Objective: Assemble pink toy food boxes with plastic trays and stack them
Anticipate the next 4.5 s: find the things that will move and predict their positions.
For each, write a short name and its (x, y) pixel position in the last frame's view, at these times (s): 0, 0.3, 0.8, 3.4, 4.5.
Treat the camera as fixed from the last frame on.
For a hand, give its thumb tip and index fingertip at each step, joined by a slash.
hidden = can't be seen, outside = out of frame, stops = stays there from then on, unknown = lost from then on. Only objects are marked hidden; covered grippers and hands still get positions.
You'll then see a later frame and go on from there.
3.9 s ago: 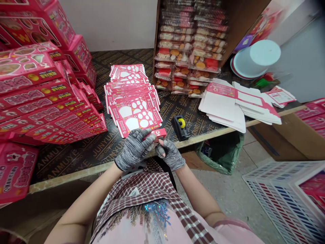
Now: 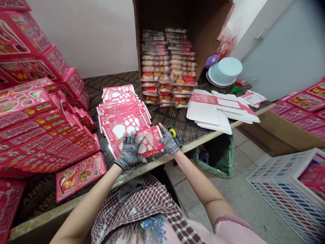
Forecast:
pink toy food box: (143, 143) (136, 145) (127, 147) (111, 159) (122, 162)
left hand: (145, 158)/(141, 136) (144, 155)/(141, 135) (138, 149)/(132, 132) (119, 170)/(110, 148) (135, 172)/(135, 150)
right hand: (155, 137)/(157, 122) (153, 132)/(155, 120) (157, 107)/(161, 98) unknown

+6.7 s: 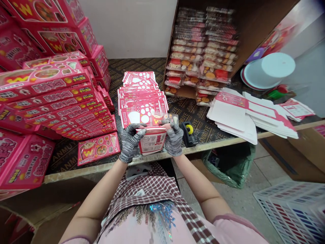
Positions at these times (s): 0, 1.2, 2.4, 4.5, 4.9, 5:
pink toy food box: (152, 138) (168, 137) (165, 138) hidden (161, 140) (160, 141)
left hand: (145, 130)/(142, 129) (161, 138)/(169, 134) (157, 137)/(164, 131) unknown
right hand: (164, 126)/(160, 129) (193, 140)/(194, 141) (193, 143)/(188, 140) unknown

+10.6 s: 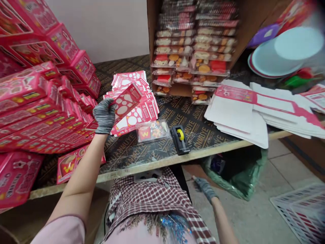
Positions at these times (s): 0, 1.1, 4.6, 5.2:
pink toy food box: (123, 103) (144, 141) (137, 151) (120, 144)
left hand: (117, 106)/(115, 103) (139, 170)/(132, 159) (148, 171)/(142, 141) (130, 163)/(103, 143)
right hand: (195, 173)/(197, 181) (157, 144)/(165, 129) (218, 129)/(219, 127) (154, 136)/(151, 119)

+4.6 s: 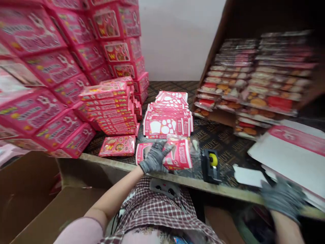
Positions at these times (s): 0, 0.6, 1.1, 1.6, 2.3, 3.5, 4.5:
pink toy food box: (165, 154) (156, 141) (159, 141) (171, 154) (182, 151) (184, 153) (185, 158)
clear plastic tray of toy food: (182, 142) (179, 143) (204, 137) (208, 195) (186, 142) (186, 147) hidden
left hand: (170, 176)/(172, 147) (159, 159)/(146, 134) (164, 154)/(160, 130) (169, 163)/(183, 162) (182, 162)/(186, 141) (172, 142)/(175, 143) (176, 153)/(178, 152)
right hand: (268, 170)/(270, 169) (183, 149)/(184, 133) (204, 139)/(212, 127) (205, 180)/(193, 169) (191, 161)/(187, 146) (206, 144)/(200, 137) (196, 157)/(195, 152)

